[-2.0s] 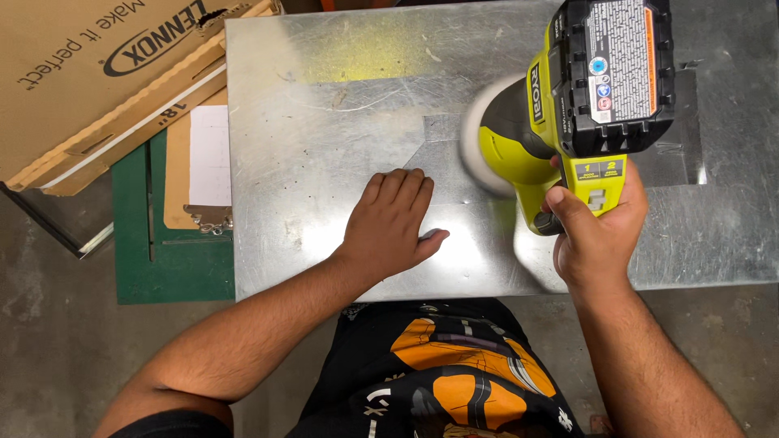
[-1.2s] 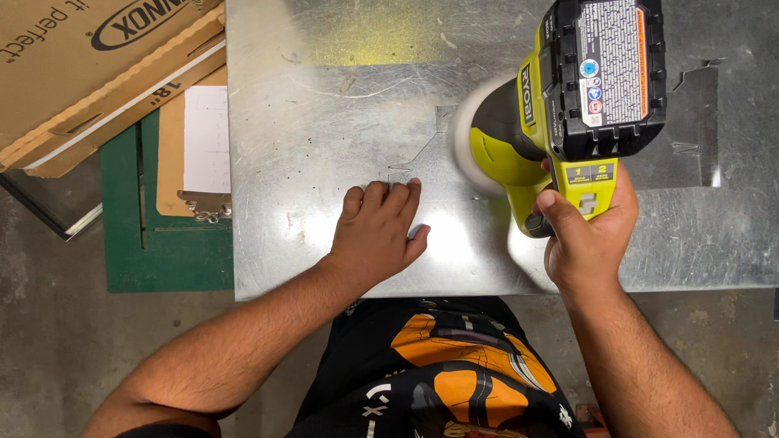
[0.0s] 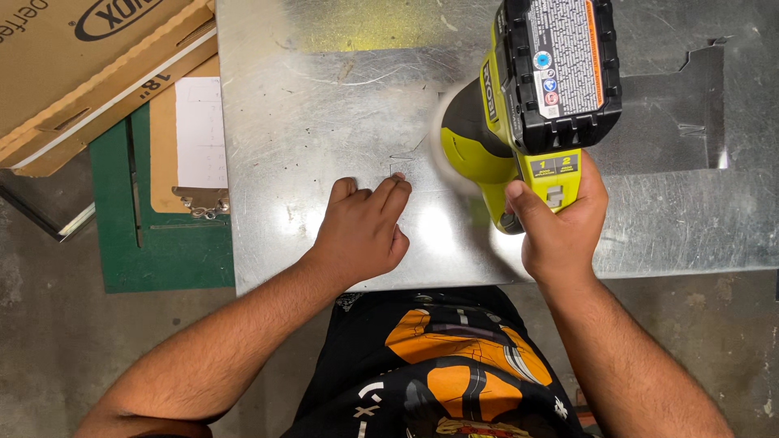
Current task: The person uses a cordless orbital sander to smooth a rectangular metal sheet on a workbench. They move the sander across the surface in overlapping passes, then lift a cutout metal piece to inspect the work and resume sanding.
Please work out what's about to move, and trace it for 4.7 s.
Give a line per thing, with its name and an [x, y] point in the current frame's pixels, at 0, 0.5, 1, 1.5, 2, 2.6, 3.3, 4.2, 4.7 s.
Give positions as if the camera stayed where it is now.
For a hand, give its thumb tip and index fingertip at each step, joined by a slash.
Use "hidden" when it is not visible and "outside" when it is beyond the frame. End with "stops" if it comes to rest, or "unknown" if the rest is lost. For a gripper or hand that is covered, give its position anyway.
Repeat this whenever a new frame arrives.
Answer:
green and black Ryobi orbital sander: [527, 112] [531, 104] [534, 88] [534, 109] [549, 109] [557, 103] [604, 95] [625, 97] [668, 97]
left hand: [393, 229]/[405, 186] [394, 229]/[404, 188] [394, 230]/[405, 188] [418, 228]/[410, 182] stops
right hand: [510, 184]/[538, 171] [513, 174]/[538, 160] [516, 157]/[541, 142] [518, 180]/[543, 165] [532, 175]/[558, 163] [538, 172]/[565, 158] [578, 161]/[602, 151] [599, 164]/[622, 150] [642, 160]/[670, 148]

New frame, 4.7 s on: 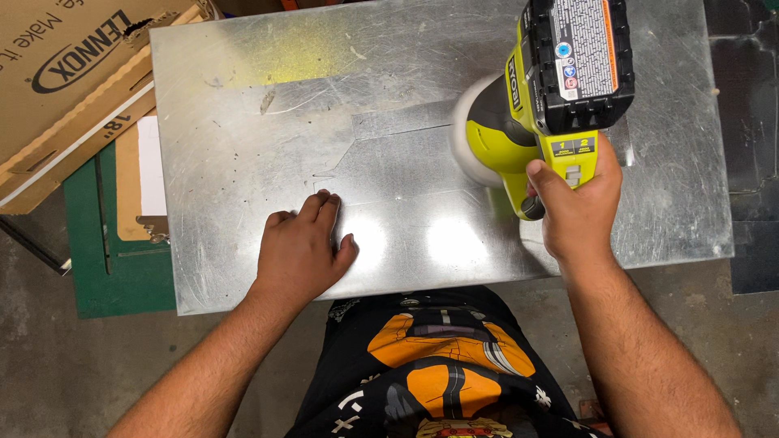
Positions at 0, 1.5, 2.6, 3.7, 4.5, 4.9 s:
green and black Ryobi orbital sander: [544, 103] [596, 104] [631, 106] [693, 83] [695, 65] [711, 85]
right hand: [531, 162]/[557, 149] [590, 163]/[614, 148] [626, 165]/[651, 157] [684, 139]/[706, 136] [692, 114]/[714, 105] [711, 128]/[736, 124]

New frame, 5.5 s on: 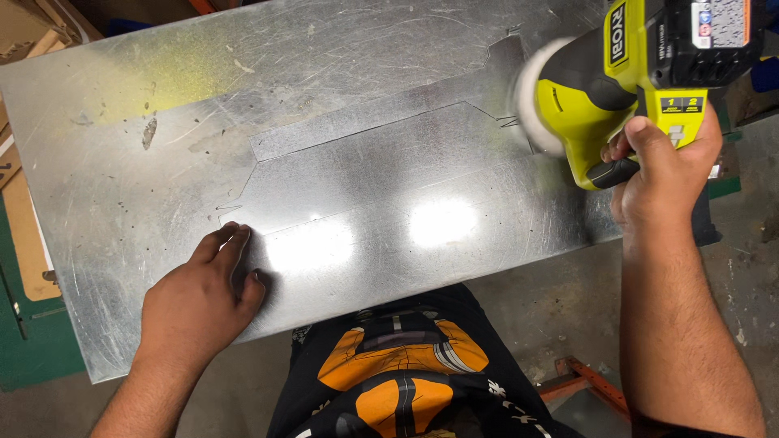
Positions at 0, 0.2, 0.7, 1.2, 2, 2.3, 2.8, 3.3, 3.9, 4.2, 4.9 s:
green and black Ryobi orbital sander: [635, 71] [625, 70] [707, 43] [729, 18] [665, 2] [619, 2] [601, 2] outside outside outside outside
left hand: [254, 278]/[243, 231] [251, 276]/[244, 232] [259, 264]/[244, 230] [265, 259]/[242, 232] [269, 267]/[243, 229] [269, 268]/[242, 230] [266, 251]/[244, 228] [270, 257]/[241, 228] [270, 262]/[244, 234] stops
right hand: [635, 125]/[654, 112] [623, 123]/[648, 112] [682, 126]/[715, 102] [760, 116]/[728, 82] [719, 93]/[679, 58] [672, 98]/[636, 64] [653, 91]/[616, 65] [642, 83]/[602, 61] [622, 79]/[585, 54] [589, 66]/[554, 49] [506, 61]/[476, 44]

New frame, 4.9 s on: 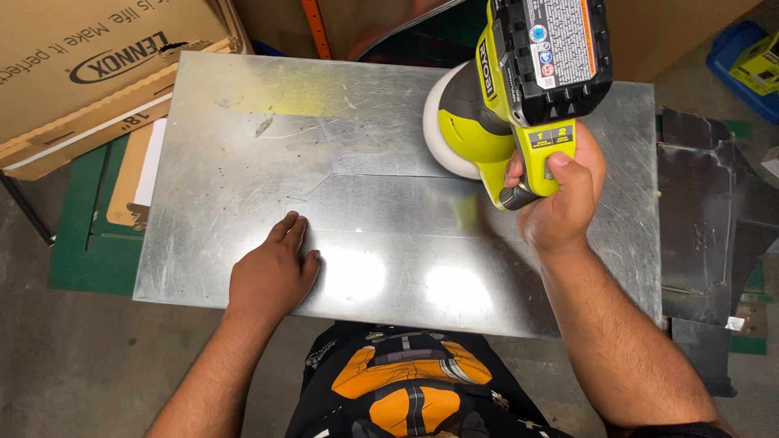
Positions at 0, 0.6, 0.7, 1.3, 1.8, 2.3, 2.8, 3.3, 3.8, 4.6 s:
green and black Ryobi orbital sander: [517, 91] [465, 80] [458, 80] [413, 75] [415, 77] [410, 81] [396, 88] [376, 85] [302, 71] [226, 73]
left hand: [313, 256]/[301, 225] [308, 257]/[300, 224] [308, 256]/[300, 225] [305, 257]/[297, 224] [304, 256]/[298, 224] [305, 257]/[298, 224] [304, 256]/[299, 224] stops
right hand: [552, 155]/[534, 138] [498, 136]/[484, 125] [490, 135]/[477, 124] [446, 127]/[435, 116] [446, 130]/[435, 118] [441, 134]/[431, 122] [446, 144]/[414, 127] [422, 140]/[396, 124] [334, 101]/[324, 99] [251, 94]/[243, 96]

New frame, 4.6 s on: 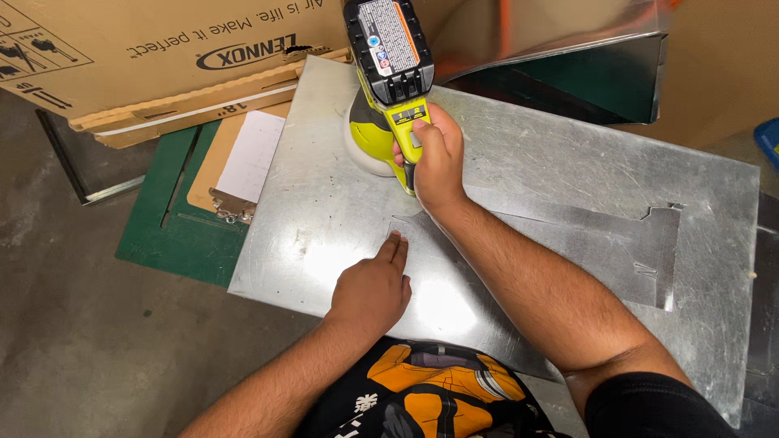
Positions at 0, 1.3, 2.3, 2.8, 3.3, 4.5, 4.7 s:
left hand: [401, 277]/[400, 243] [404, 280]/[400, 244] [538, 283]/[556, 231] [552, 269]/[556, 219] [559, 264]/[558, 219] [583, 293]/[577, 298] [595, 291]/[587, 296]
right hand: [416, 122]/[401, 121] [513, 144]/[507, 132] [684, 241]/[696, 236] [683, 240]/[695, 234] [695, 232]/[682, 235] [692, 251]/[697, 238] [718, 235]/[712, 232]

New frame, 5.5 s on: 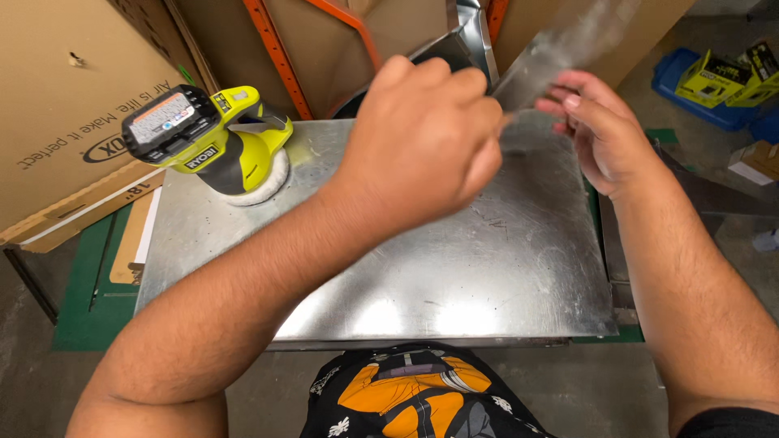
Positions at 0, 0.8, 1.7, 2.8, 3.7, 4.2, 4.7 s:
flat cutout sheet metal piece: [523, 79] [392, 84] [428, 205] [408, 216] stops
left hand: [493, 135]/[470, 139] [347, 84]/[325, 124] [375, 241]/[383, 257] [353, 256]/[369, 267] [346, 240]/[323, 210] [333, 241]/[315, 211] [357, 259]/[347, 226]
right hand: [567, 102]/[556, 81] [451, 43]/[439, 25] [399, 167]/[403, 161] [382, 173]/[383, 174] [459, 229]/[457, 205] [428, 268]/[428, 237] [394, 273]/[414, 235]

